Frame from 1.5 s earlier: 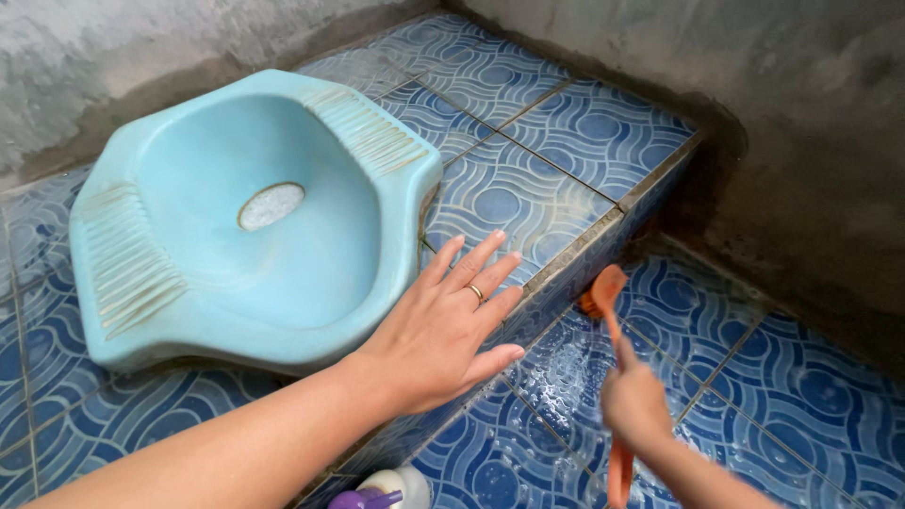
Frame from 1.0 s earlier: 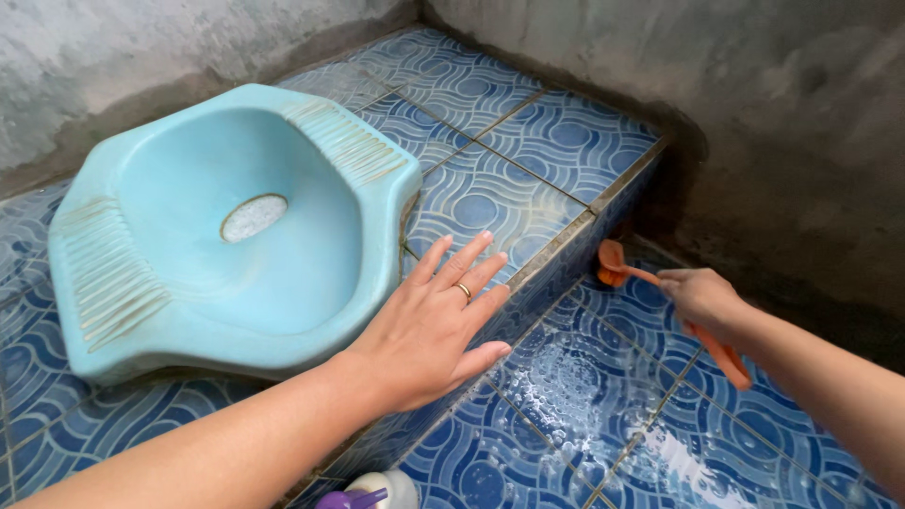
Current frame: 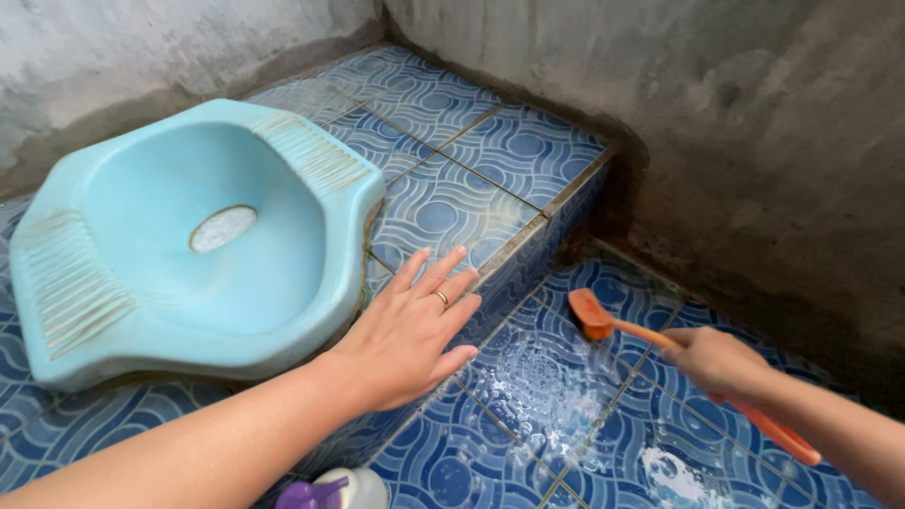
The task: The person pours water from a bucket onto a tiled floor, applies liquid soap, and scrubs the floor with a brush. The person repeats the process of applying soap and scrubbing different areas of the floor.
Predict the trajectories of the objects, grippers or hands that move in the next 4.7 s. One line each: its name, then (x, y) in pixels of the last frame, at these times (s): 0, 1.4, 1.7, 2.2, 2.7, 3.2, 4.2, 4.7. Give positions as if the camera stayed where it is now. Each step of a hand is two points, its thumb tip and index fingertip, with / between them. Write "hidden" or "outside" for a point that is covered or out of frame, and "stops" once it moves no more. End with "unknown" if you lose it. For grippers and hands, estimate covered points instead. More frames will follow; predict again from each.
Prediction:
orange long-handled scrub brush: (662, 342) (784, 344) (699, 251) (739, 313) (737, 317) (654, 254) (732, 356) (705, 325)
left hand: (471, 354)/(472, 299) (599, 346)/(595, 276) (578, 329)/(574, 273) (539, 337)/(540, 285) (534, 338)/(532, 288) (524, 344)/(523, 291) (519, 352)/(520, 301) (527, 351)/(527, 300)
right hand: (666, 355)/(666, 341) (821, 377)/(784, 336) (732, 270)/(699, 243) (799, 362)/(773, 327) (788, 357)/(763, 323) (686, 275)/(671, 255) (797, 391)/(778, 368) (752, 359)/(737, 335)

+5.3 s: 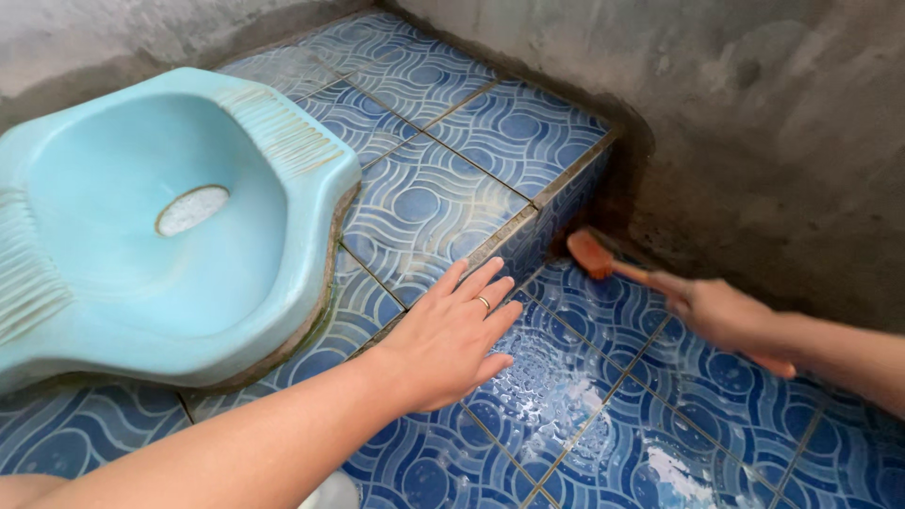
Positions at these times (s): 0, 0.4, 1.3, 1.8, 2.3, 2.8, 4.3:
orange long-handled scrub brush: (648, 279) (642, 306) (669, 396) (662, 419) (732, 391) (666, 254) (629, 266)
left hand: (505, 364)/(510, 305) (508, 365)/(513, 306) (540, 367)/(547, 308) (570, 373)/(580, 314) (568, 368)/(576, 310) (524, 355)/(528, 298) (519, 358)/(522, 305)
right hand: (667, 309)/(653, 280) (661, 339)/(643, 304) (723, 446)/(700, 398) (733, 475)/(699, 423) (799, 450)/(777, 405) (702, 289)/(680, 255) (668, 290)/(640, 260)

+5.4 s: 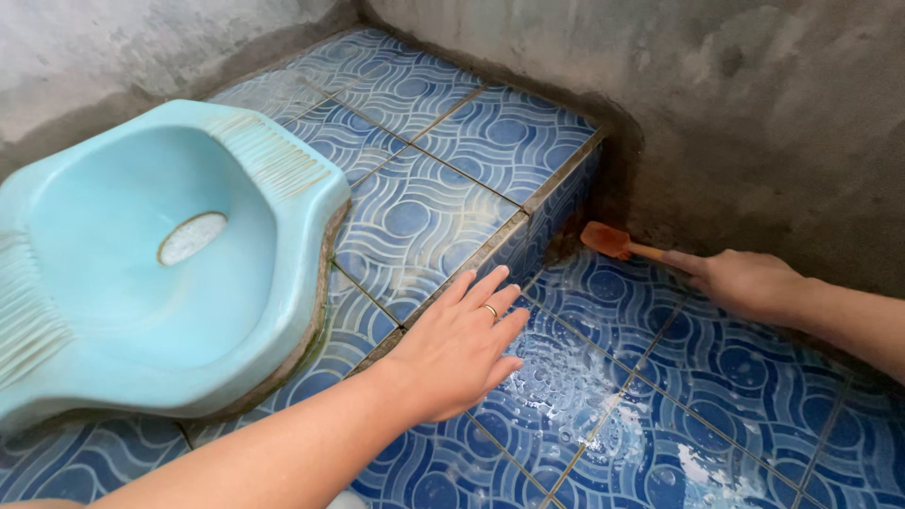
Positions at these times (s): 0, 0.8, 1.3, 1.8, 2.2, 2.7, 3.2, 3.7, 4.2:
orange long-handled scrub brush: (655, 254) (714, 294) (902, 400) (832, 378) (833, 362) (856, 506) (777, 499) (695, 465) (606, 415)
left hand: (513, 366)/(516, 315) (549, 387)/(553, 332) (567, 386)/(572, 333) (574, 385)/(579, 334) (575, 399)/(582, 348) (580, 401)/(589, 348) (580, 400)/(589, 349) (554, 391)/(562, 339) (501, 375)/(507, 322)
right hand: (688, 283)/(667, 254) (751, 336)/(736, 300) outside (877, 428)/(851, 392) (888, 408)/(868, 373) outside outside outside/(739, 476) (673, 456)/(629, 410)

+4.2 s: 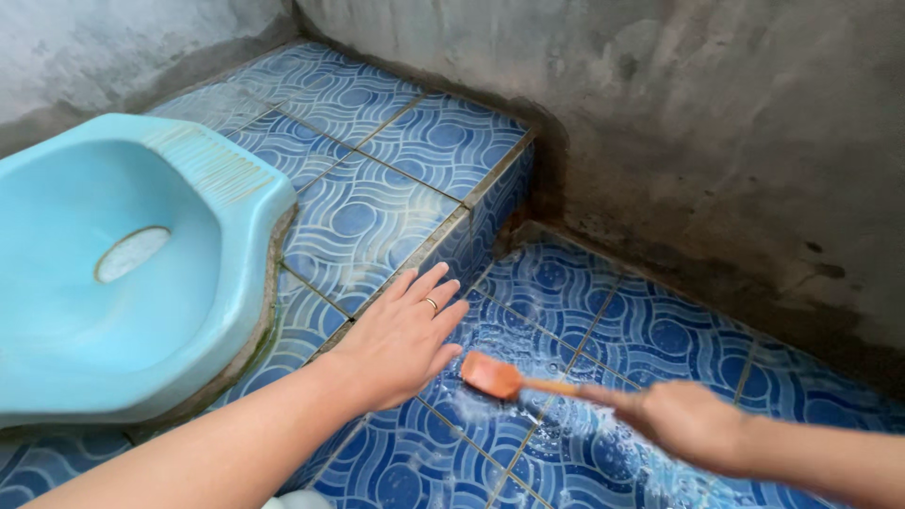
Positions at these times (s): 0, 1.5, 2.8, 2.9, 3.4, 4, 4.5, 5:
orange long-handled scrub brush: (563, 389) (525, 290) (535, 321) (537, 299) (559, 283) (540, 341) (541, 337) (507, 428)
left hand: (457, 352)/(461, 304) (403, 361)/(405, 308) (415, 356)/(418, 306) (417, 358)/(422, 308) (421, 362)/(424, 310) (423, 363)/(425, 308) (420, 365)/(425, 311) (411, 385)/(417, 331)
right hand: (622, 420)/(583, 383) (525, 307)/(532, 271) (542, 339)/(535, 310) (546, 325)/(540, 293) (588, 307)/(545, 274) (591, 349)/(525, 318) (589, 353)/(540, 327) (554, 448)/(512, 415)

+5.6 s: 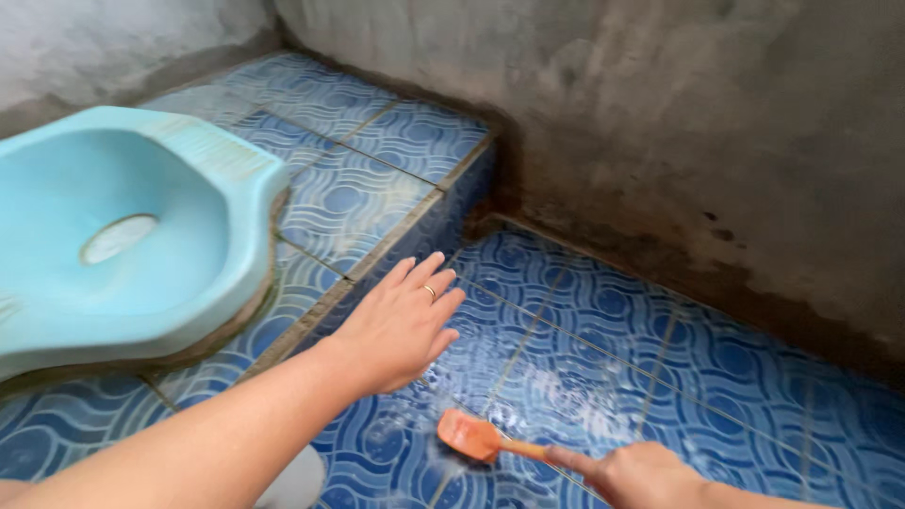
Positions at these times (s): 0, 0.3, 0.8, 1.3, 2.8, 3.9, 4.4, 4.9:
orange long-handled scrub brush: (540, 452) (679, 383) (722, 390) (652, 365) (716, 445) (780, 424) (856, 415) outside
left hand: (452, 337)/(454, 295) (503, 344)/(506, 303) (514, 338)/(516, 301) (525, 337)/(528, 299) (543, 353)/(545, 316) (726, 376)/(680, 394) outside outside
right hand: (614, 485)/(554, 437) (690, 412)/(664, 372) (728, 422)/(707, 383) (681, 407)/(641, 365) (754, 492)/(722, 435) (780, 426)/(767, 381) outside outside

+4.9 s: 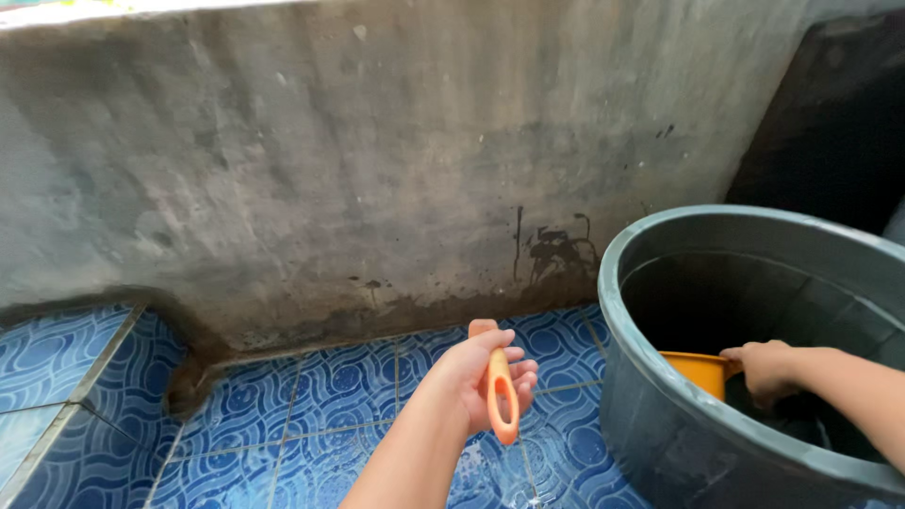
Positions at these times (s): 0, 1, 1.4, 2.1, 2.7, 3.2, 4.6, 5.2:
orange long-handled scrub brush: (496, 370) (483, 376) (463, 380) (431, 393) (427, 423) (410, 440) (353, 365) (309, 371)
orange plastic water dipper: (693, 373) (703, 364) (740, 241) (757, 210) (535, 245) (535, 243) hidden hidden
left hand: (508, 332)/(518, 354) (498, 341)/(505, 360) (483, 341)/(491, 358) (452, 357)/(460, 373) (442, 384)/(444, 404) (419, 397)/(426, 420) (174, 507)/(167, 508) outside
right hand: (770, 400)/(728, 352) (763, 356)/(790, 359) (850, 201)/(877, 183) (823, 100)/(791, 90) (591, 130)/(561, 133) (572, 161)/(570, 159) (376, 383)/(372, 364) (327, 380)/(337, 370)

